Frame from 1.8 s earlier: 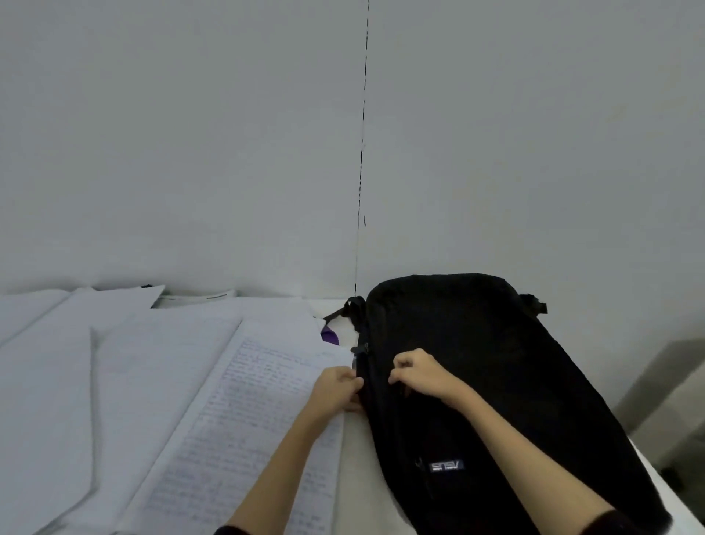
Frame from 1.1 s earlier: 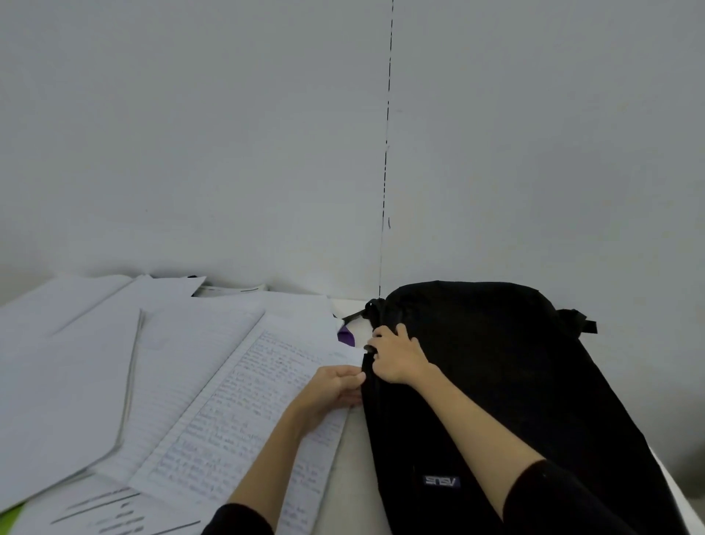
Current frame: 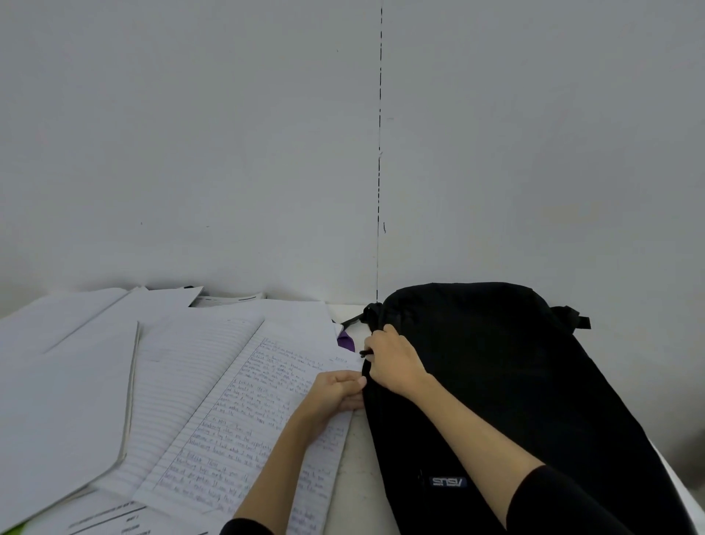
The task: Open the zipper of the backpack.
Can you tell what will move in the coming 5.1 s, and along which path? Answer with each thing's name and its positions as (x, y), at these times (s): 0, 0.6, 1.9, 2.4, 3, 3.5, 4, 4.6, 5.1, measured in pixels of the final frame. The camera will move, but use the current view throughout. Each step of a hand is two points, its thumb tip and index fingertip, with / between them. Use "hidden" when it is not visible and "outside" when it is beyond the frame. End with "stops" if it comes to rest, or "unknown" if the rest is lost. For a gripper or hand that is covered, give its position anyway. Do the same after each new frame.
black backpack: (507, 408) (517, 450) (515, 477) (494, 453) (483, 441) (487, 416) (482, 408) stops
left hand: (366, 381)/(375, 383) (368, 375)/(371, 394) (405, 502)/(419, 512) outside/(565, 513) (605, 491)/(566, 518) (643, 487)/(599, 498) (621, 417)/(584, 438) (541, 426)/(534, 423) (560, 421)/(549, 426)
right hand: (371, 351)/(365, 346) (387, 461)/(376, 452) outside outside (634, 483)/(640, 493) (623, 460)/(637, 468) (605, 417)/(601, 422) (557, 326)/(559, 332) (526, 346)/(527, 350)

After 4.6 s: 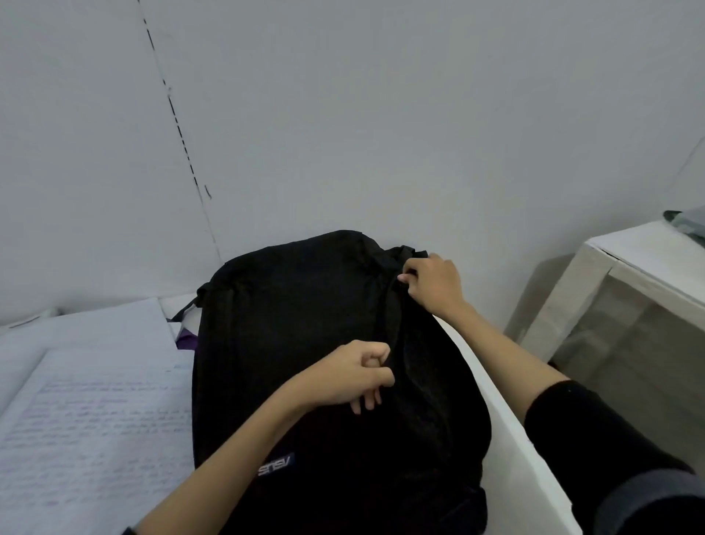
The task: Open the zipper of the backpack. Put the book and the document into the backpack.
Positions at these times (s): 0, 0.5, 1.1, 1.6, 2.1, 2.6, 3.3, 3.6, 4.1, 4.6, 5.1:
black backpack: (331, 381) (325, 389) outside stops
left hand: (395, 376)/(388, 376) (408, 368)/(401, 373) outside outside outside outside outside outside outside outside outside
right hand: (402, 268)/(405, 273) (377, 297)/(378, 300) (11, 511)/(36, 509) outside outside outside outside outside outside outside outside

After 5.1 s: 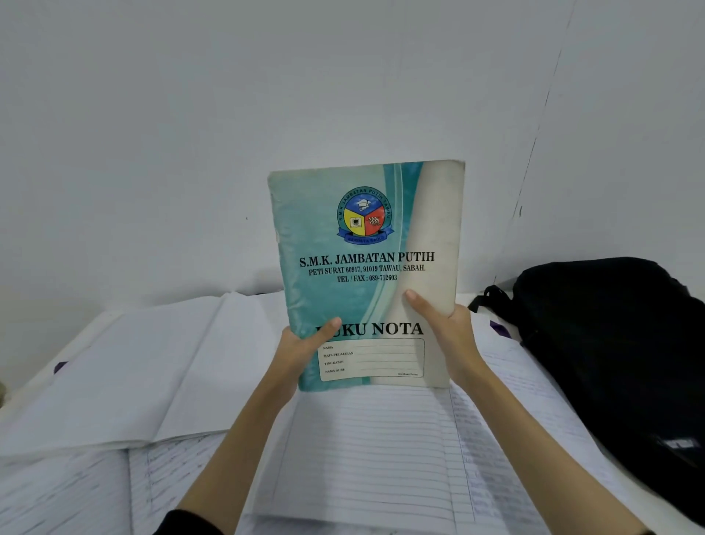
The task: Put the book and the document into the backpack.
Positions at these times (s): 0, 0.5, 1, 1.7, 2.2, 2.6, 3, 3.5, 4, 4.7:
black backpack: (617, 364) (617, 364) (617, 364) outside outside outside outside (704, 390) (663, 380) (638, 377)
teal notebook with blank label: (369, 276) (410, 256) outside outside outside outside outside outside outside outside
left hand: (343, 322)/(338, 318) (365, 293)/(357, 296) (565, 306)/(569, 316) (654, 406)/(646, 424) (639, 236)/(633, 241) outside outside outside outside outside
right hand: (407, 292)/(406, 292) (427, 291)/(434, 281) outside outside outside outside outside outside outside outside

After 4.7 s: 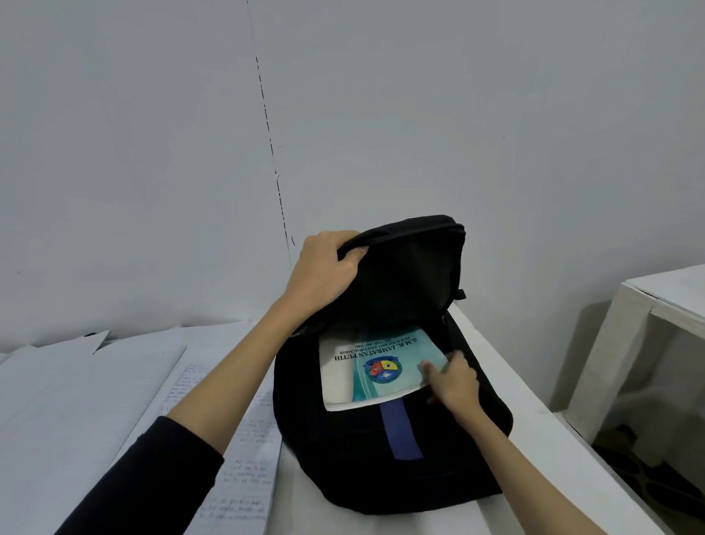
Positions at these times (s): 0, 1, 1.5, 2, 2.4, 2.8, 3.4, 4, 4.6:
teal notebook with doodles: (138, 419) (138, 419) (138, 419) (143, 437) (136, 435) (135, 432) (35, 424) (188, 414) (129, 341)
left hand: (360, 243)/(369, 252) (339, 262)/(344, 272) (176, 392)/(183, 392) outside outside outside outside (143, 380)/(139, 356) (63, 303)/(63, 286)
right hand: (421, 362)/(439, 362) (378, 355)/(386, 361) (238, 387)/(242, 378) (97, 415)/(122, 402) (94, 415)/(107, 396) (89, 409)/(107, 390) (51, 337)/(51, 363) (224, 386)/(235, 382) (174, 287)/(192, 284)

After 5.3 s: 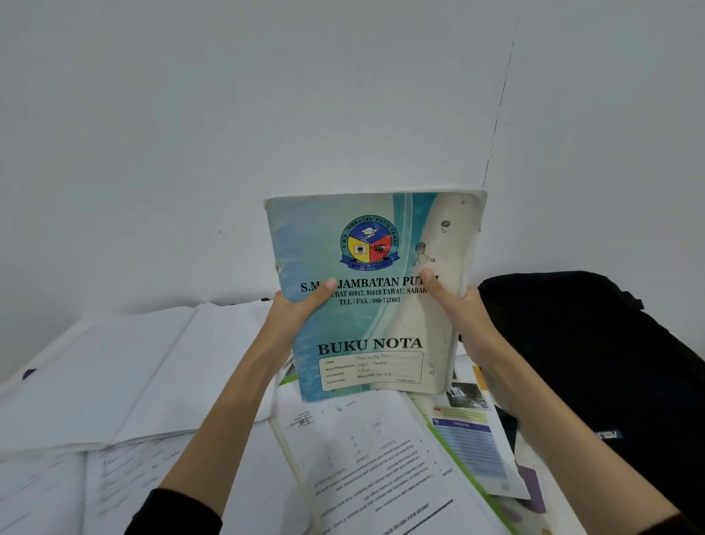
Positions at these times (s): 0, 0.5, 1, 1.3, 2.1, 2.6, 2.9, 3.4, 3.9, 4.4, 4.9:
black backpack: (600, 386) (600, 386) (600, 386) (600, 386) (652, 428) (656, 395) (689, 385) (684, 378) (666, 383) (648, 383) (631, 381)
teal notebook with doodles: (374, 296) (374, 297) (502, 322) outside outside outside (693, 364) outside outside (639, 384) (649, 384)
left hand: (333, 282)/(333, 268) (339, 309)/(335, 298) (453, 291)/(453, 296) (588, 356)/(572, 369) (538, 366)/(542, 382) (542, 249)/(547, 271) (675, 231)/(655, 235) (699, 201)/(690, 214) outside outside outside
right hand: (422, 274)/(413, 277) (414, 288)/(409, 280) (549, 326)/(525, 299) outside outside outside outside/(698, 366) outside (667, 362)/(667, 377) outside outside

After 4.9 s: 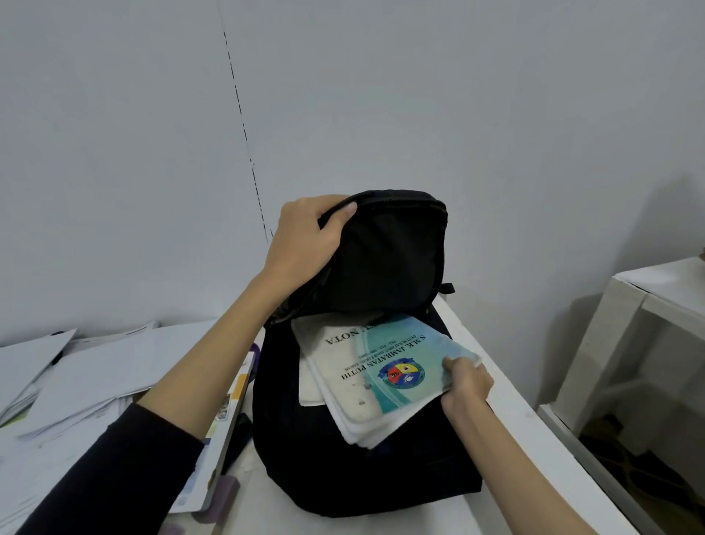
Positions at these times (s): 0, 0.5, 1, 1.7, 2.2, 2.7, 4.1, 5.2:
black backpack: (363, 370) (368, 368) (368, 368) (374, 382) (368, 362) stops
teal notebook with doodles: (383, 370) (360, 354) (357, 350) (343, 360) (413, 372) hidden hidden hidden
worn green-teal notebook: (31, 364) (31, 364) (31, 364) (31, 364) (31, 364) outside outside outside
left hand: (349, 198)/(359, 199) (353, 211)/(364, 206) (350, 211)/(361, 204) (341, 246)/(350, 243) (181, 368)/(200, 369) outside outside outside
right hand: (444, 366)/(451, 359) (410, 362)/(433, 338) (343, 382)/(334, 360) (376, 341)/(382, 338) (251, 377)/(260, 386) outside outside outside

